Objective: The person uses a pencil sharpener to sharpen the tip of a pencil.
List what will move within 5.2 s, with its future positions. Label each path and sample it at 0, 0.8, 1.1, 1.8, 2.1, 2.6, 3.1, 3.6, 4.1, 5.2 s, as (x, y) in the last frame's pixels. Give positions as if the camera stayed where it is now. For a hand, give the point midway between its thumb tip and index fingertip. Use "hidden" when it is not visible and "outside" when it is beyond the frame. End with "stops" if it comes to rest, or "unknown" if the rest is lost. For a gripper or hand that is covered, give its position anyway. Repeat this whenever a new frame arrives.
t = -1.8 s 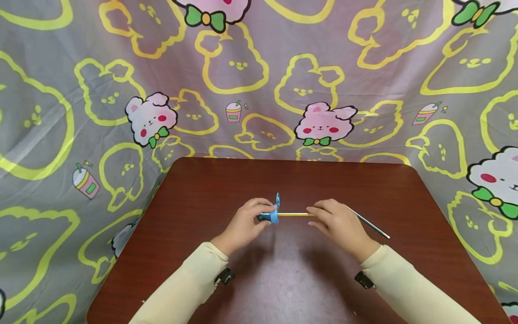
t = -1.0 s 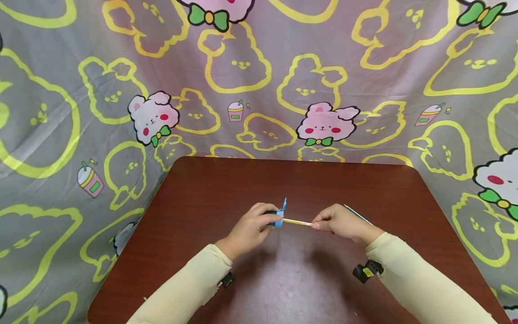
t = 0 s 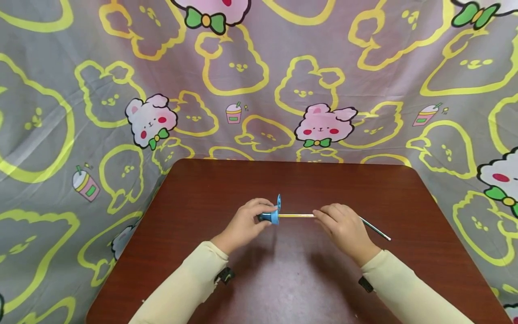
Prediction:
right hand: (314, 216) (315, 230) (314, 219) (316, 218) (312, 230) (314, 224) (314, 216) (310, 226) (311, 223) (311, 232)

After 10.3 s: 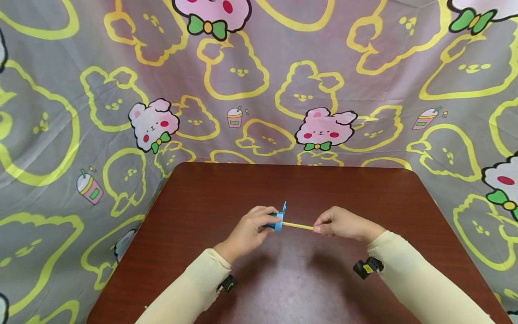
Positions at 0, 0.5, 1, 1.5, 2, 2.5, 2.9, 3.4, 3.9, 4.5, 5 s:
yellow striped pencil: (306, 227) (304, 215) (303, 223) (304, 221) (304, 214) (304, 221) (305, 225) (304, 215) (304, 222) (305, 220) (301, 218)
right hand: (313, 232) (310, 212) (310, 227) (309, 222) (311, 214) (310, 223) (311, 229) (309, 210) (307, 224) (308, 220) (309, 218)

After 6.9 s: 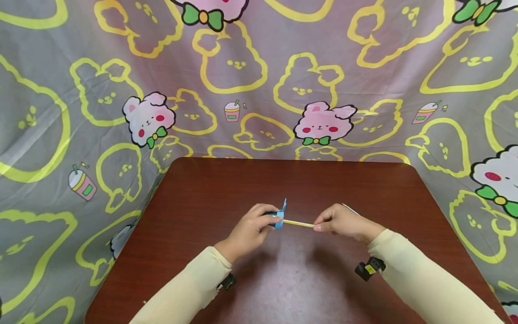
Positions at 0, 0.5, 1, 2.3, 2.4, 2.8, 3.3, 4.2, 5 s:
yellow striped pencil: (306, 225) (305, 213) (303, 217) (304, 216) (304, 218) (305, 225) (302, 212) (304, 224) (304, 218)
left hand: (279, 224) (277, 215) (275, 216) (275, 216) (275, 218) (277, 223) (273, 214) (275, 223) (276, 220)
right hand: (314, 231) (310, 212) (311, 218) (315, 217) (313, 220) (315, 233) (309, 212) (312, 230) (313, 222)

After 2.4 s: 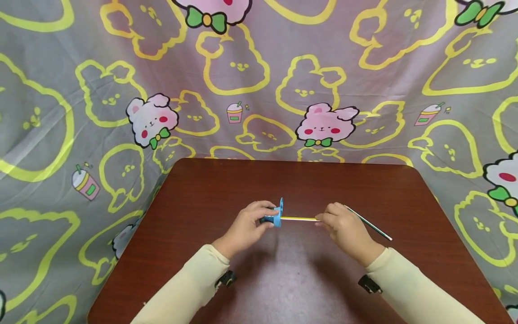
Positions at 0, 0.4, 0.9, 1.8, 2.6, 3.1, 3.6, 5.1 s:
yellow striped pencil: (305, 219) (307, 226) (304, 213) (305, 225) (306, 220) (312, 219) (317, 212) (342, 215)
right hand: (314, 221) (316, 234) (310, 213) (314, 232) (315, 223) (323, 224) (328, 219) (350, 224)

